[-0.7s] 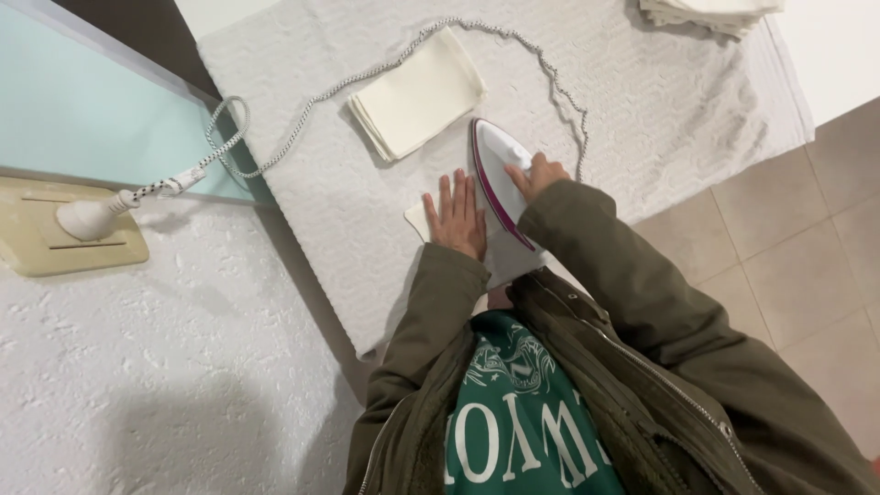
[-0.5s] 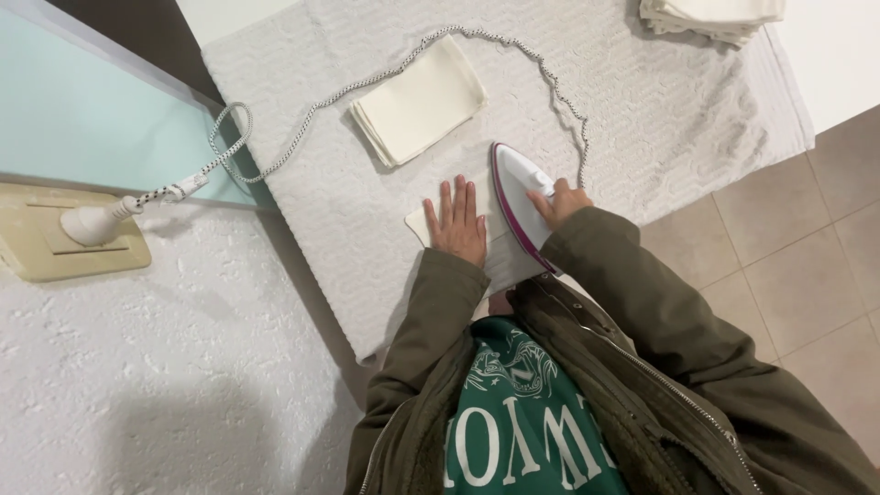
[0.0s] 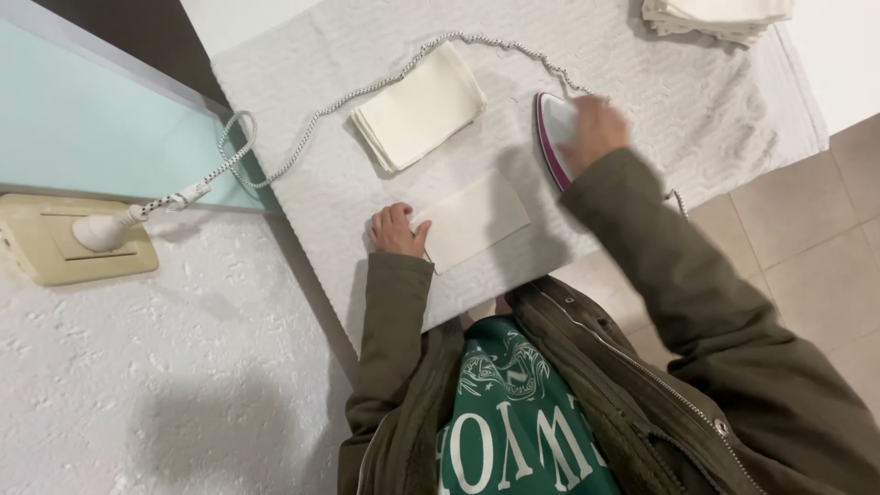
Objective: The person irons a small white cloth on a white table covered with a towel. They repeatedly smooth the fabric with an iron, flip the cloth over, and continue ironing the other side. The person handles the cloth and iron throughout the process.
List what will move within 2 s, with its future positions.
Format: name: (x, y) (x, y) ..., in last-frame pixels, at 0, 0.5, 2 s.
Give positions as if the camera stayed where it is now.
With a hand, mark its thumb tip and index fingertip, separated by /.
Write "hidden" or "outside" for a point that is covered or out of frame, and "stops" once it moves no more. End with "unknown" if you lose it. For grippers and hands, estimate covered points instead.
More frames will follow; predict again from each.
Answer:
white and purple iron: (564, 140) (589, 143) (492, 195)
small white cloth: (470, 221) (451, 191) (473, 225)
right hand: (554, 145)/(572, 111) (497, 161)/(495, 156) (494, 193)/(515, 190)

